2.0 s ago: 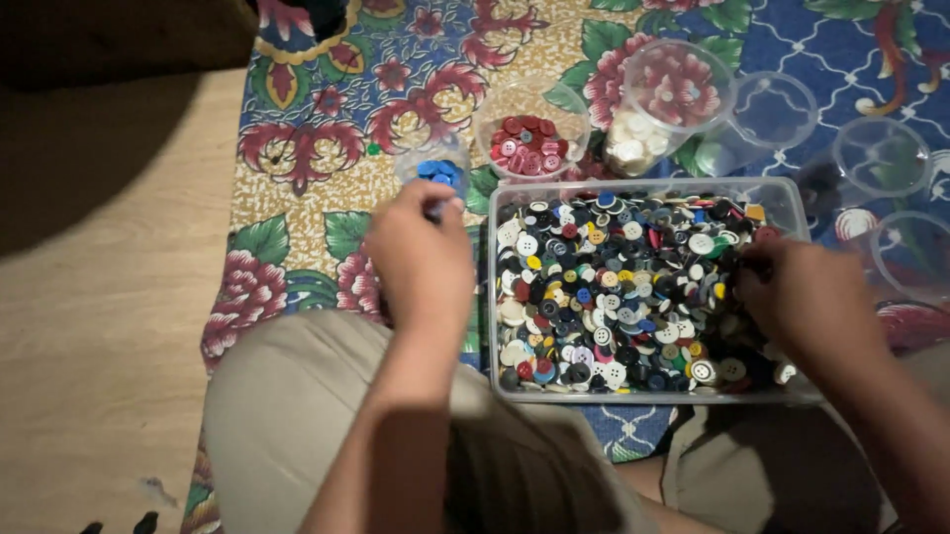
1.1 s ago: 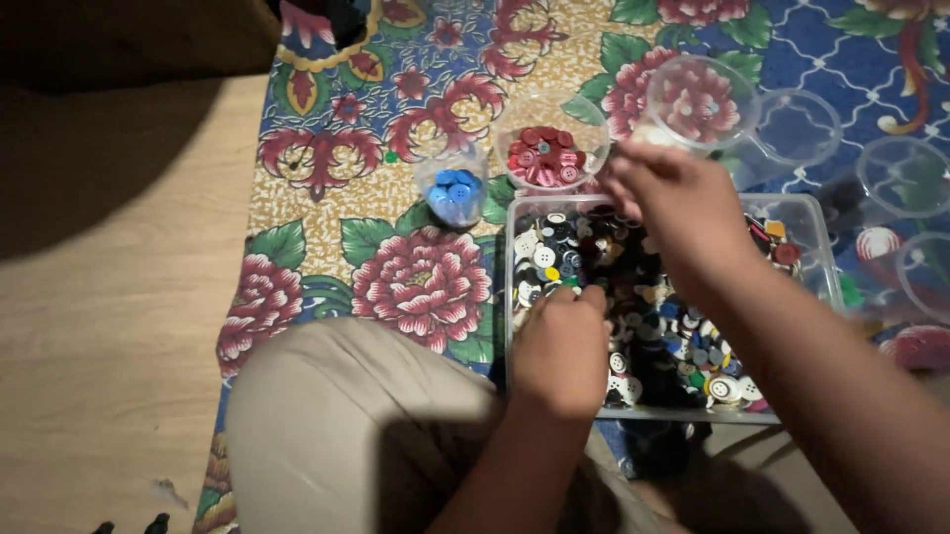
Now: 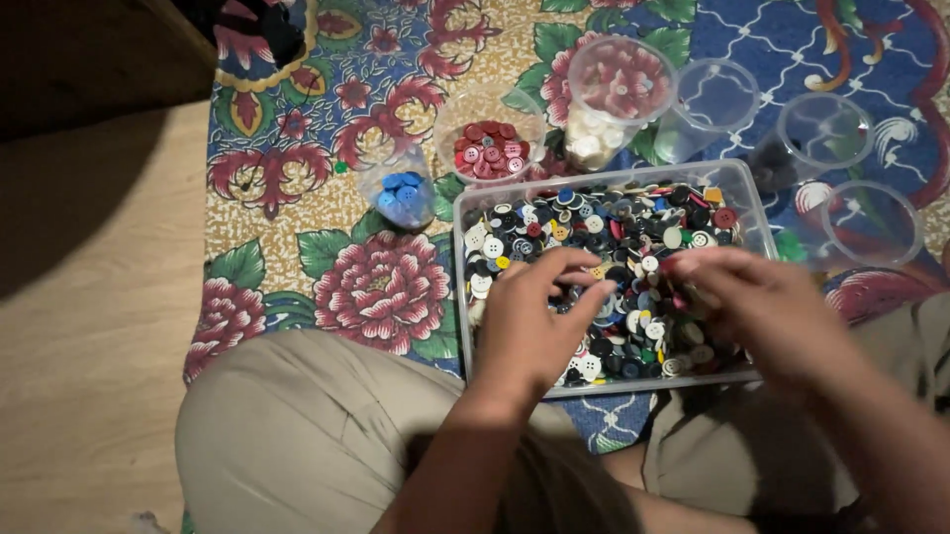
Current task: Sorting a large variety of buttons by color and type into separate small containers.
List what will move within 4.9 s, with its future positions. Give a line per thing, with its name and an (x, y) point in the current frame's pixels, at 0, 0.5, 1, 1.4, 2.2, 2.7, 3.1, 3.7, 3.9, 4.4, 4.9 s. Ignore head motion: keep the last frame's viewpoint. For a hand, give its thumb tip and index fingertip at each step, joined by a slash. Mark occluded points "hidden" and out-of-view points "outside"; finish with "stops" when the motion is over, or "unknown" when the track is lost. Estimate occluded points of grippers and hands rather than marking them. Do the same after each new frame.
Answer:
small bunch of white buttons: hidden hidden hidden hidden hidden (664, 313) (697, 299) (681, 321) (655, 339) (689, 333) (759, 307)
left hand: (603, 292)/(594, 269) (603, 298)/(604, 291) (481, 125)/(480, 122) (626, 353)/(622, 357) (573, 358)/(584, 347) (589, 358)/(593, 334) (587, 381)/(599, 347) (582, 347)/(588, 353) (585, 339)/(577, 332) (592, 386)/(606, 381) (589, 380)/(600, 381)
right hand: (691, 271)/(672, 266) (640, 294)/(625, 292) (689, 305)/(677, 273) (649, 342)/(628, 353) (650, 352)/(641, 346) (682, 328)/(666, 329) (709, 313)/(703, 309) (693, 339)/(688, 327) (663, 355)/(676, 342) (711, 328)/(688, 346) (761, 295)/(749, 315)

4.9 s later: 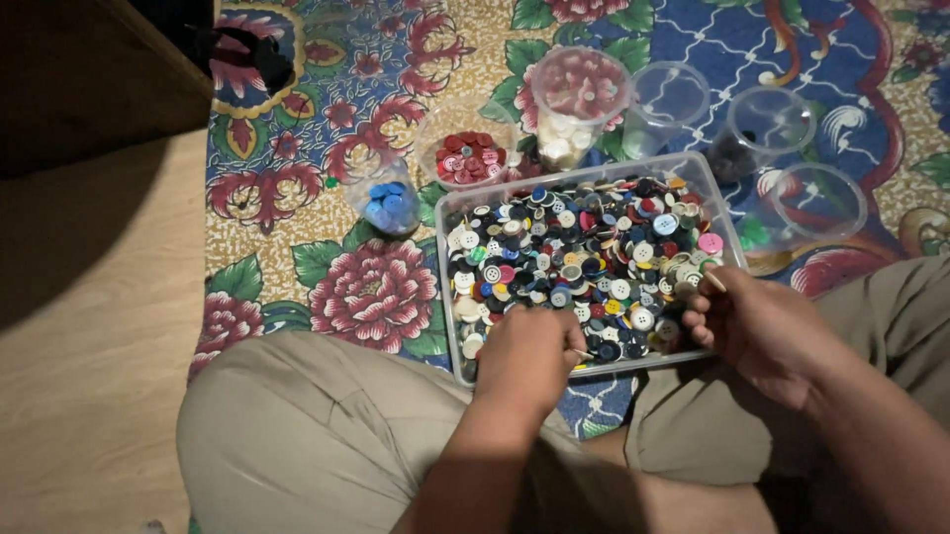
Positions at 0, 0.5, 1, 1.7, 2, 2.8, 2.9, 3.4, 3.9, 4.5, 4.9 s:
small bunch of white buttons: (714, 280) (610, 312) (622, 300) (601, 96) hidden hidden hidden hidden hidden hidden hidden
left hand: (564, 358)/(574, 358) (589, 329)/(595, 313) (589, 286)/(575, 251) (558, 315)/(561, 298) (556, 317)/(565, 298) (559, 291)/(552, 265) (569, 304)/(556, 277) (538, 302)/(556, 256) (561, 316)/(571, 271) (510, 269)/(513, 263) (531, 300)/(530, 293)
right hand: (714, 269)/(706, 288) (637, 291)/(618, 308) (634, 284)/(610, 280) (655, 69)/(632, 84) (657, 90)/(628, 87) (614, 308)/(581, 284) (653, 289)/(622, 264) (616, 320)/(594, 288) (626, 314)/(610, 282) (576, 294)/(561, 286) (545, 251)/(531, 237)

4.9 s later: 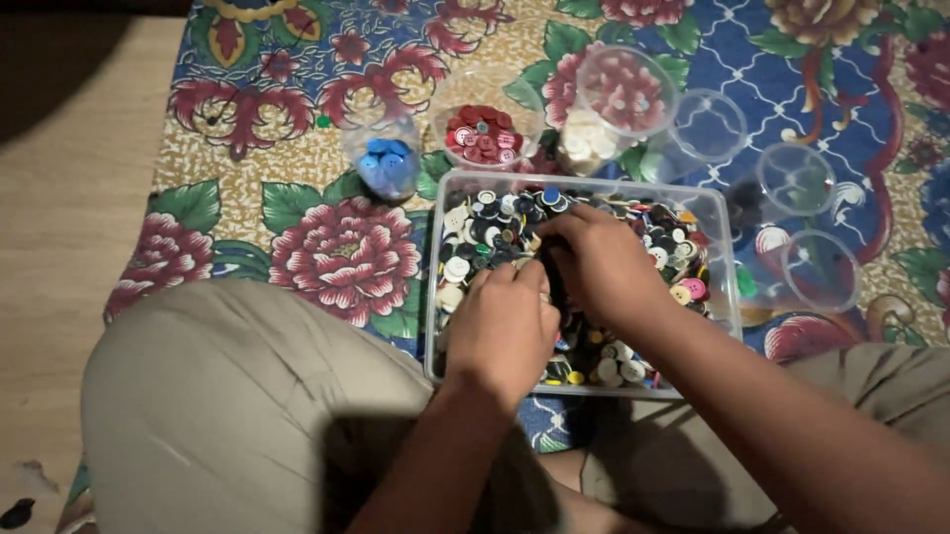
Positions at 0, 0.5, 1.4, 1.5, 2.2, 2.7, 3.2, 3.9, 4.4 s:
cream button: hidden hidden (493, 243) (489, 239) (598, 296) (621, 302) (664, 340) (667, 301) hidden
white button: hidden hidden hidden (535, 261) (664, 287) (661, 315) (648, 328) (680, 281) (632, 297)
left hand: (539, 307)/(537, 299) (483, 265)/(479, 266) (502, 253)/(493, 228) (497, 250)/(492, 222) (608, 297)/(598, 274) (615, 309)/(616, 286) (579, 298)/(576, 267) (549, 309)/(553, 288) (619, 312)/(629, 283)
right hand: (557, 257)/(545, 240) (629, 315)/(609, 303) (517, 262)/(502, 240) (541, 277)/(533, 255) (657, 294)/(654, 291) (677, 325)/(657, 286) (694, 320)/(660, 295) (683, 298)/(682, 254) (667, 302)/(630, 276)

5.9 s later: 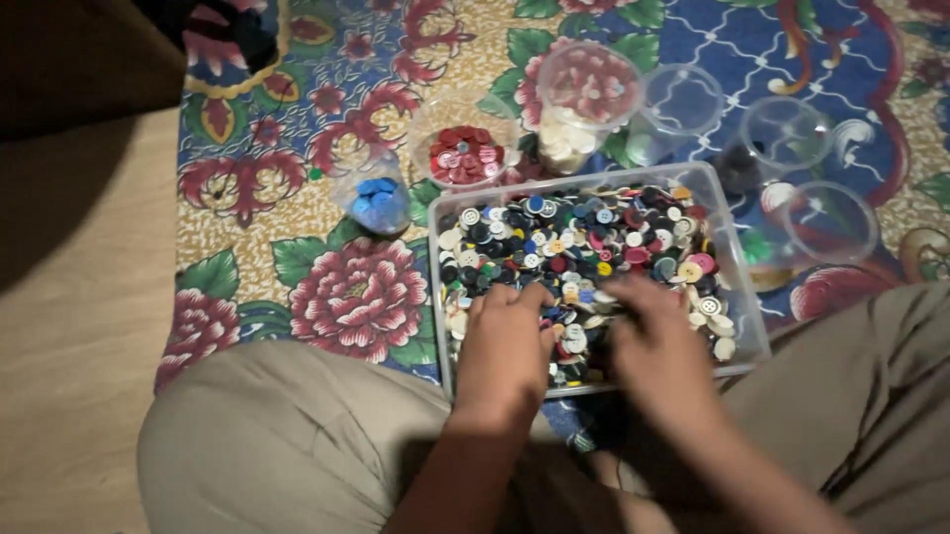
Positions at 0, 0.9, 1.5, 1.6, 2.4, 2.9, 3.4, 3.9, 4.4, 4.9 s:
left hand: (551, 334)/(549, 308) (576, 332)/(596, 319) (522, 297)/(513, 231) (544, 275)/(533, 216) (588, 238)/(558, 204) (558, 331)/(563, 317) (583, 328)/(574, 292) (581, 335)/(586, 309) (587, 327)/(592, 301) (570, 325)/(578, 305)
right hand: (621, 329)/(603, 292) (663, 324)/(625, 317) (664, 254)/(644, 220) (599, 276)/(577, 245) (586, 235)/(582, 218) (717, 293)/(674, 274) (728, 305)/(675, 280) (641, 300)/(640, 279) (663, 268)/(663, 253) (664, 239)/(668, 230)

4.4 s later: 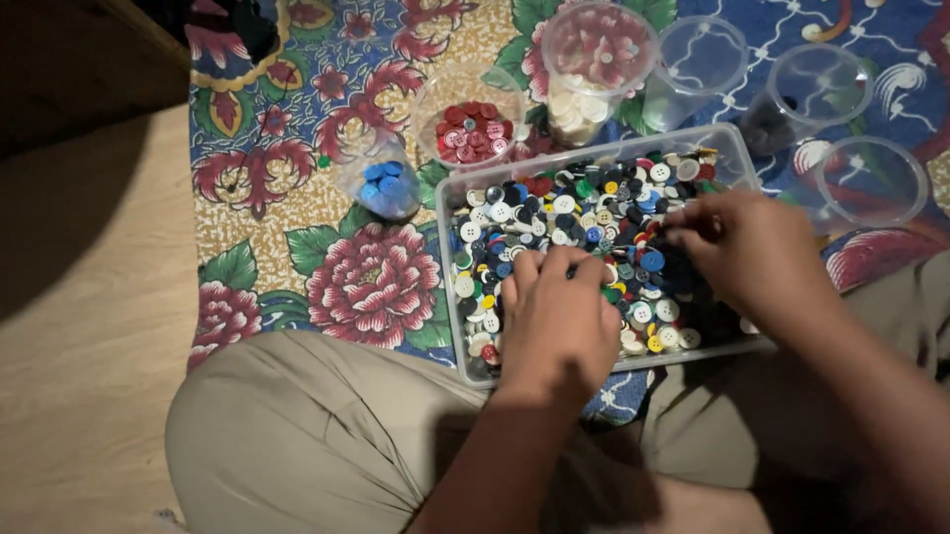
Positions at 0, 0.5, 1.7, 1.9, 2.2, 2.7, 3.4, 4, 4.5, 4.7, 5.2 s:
blue button: hidden (674, 194) (688, 297) (644, 300) (546, 285) hidden hidden hidden hidden hidden hidden
blue button: (652, 260) (652, 260) (603, 285) (572, 276) (486, 259) hidden hidden hidden hidden hidden hidden
small bunch of dark red buttons: hidden hidden hidden hidden hidden hidden hidden (695, 190) (706, 217) (710, 228) (721, 256)
left hand: (598, 309)/(603, 281) (580, 307)/(588, 285) (606, 297)/(602, 273) (570, 289)/(573, 274) (479, 269)/(481, 265) (374, 205)/(343, 188) (571, 310)/(571, 274) (569, 311)/(571, 279) (570, 310)/(572, 278) (589, 281)/(587, 261) (634, 244)/(635, 236)
right hand: (683, 241)/(682, 225) (683, 210)/(688, 200) (714, 305)/(678, 291) (667, 273)/(641, 285) (539, 258)/(518, 261) (396, 161)/(378, 156) (700, 233)/(687, 214) (704, 210)/(712, 167) (671, 217)/(673, 220) (730, 221)/(712, 202) (746, 217)/(710, 214)

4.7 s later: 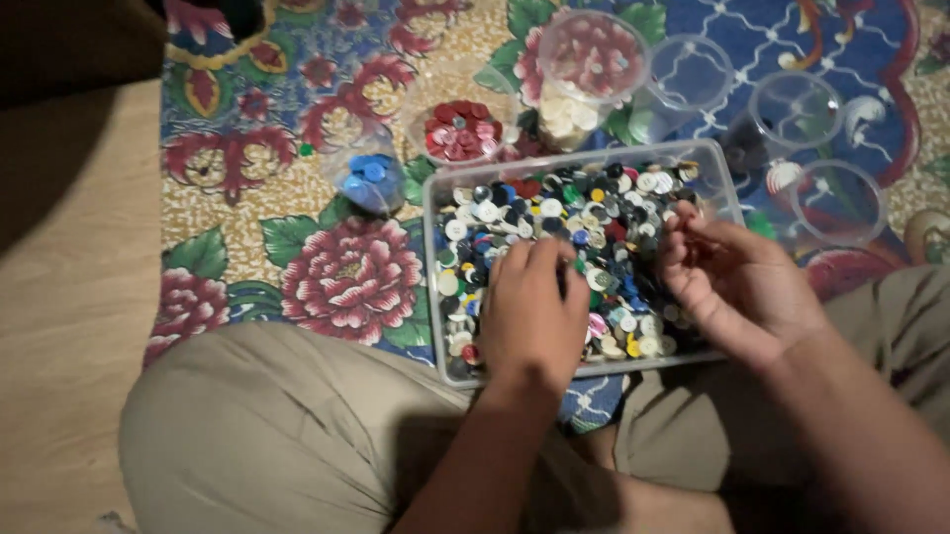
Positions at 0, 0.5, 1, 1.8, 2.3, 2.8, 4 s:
small bunch of dark red buttons: (682, 233) (692, 260) (655, 265) (595, 273) hidden hidden hidden
left hand: (570, 279)/(569, 260) (610, 246)/(611, 239) (600, 265)/(576, 260) (492, 260)/(503, 237) (527, 316)/(530, 274) (561, 343)/(553, 269) (555, 318)/(558, 290)
right hand: (703, 226)/(687, 209) (716, 224)/(682, 220) (676, 234)/(642, 235) (624, 246)/(583, 242) (555, 88)/(515, 104) (643, 259)/(611, 229) (582, 323)/(576, 301)

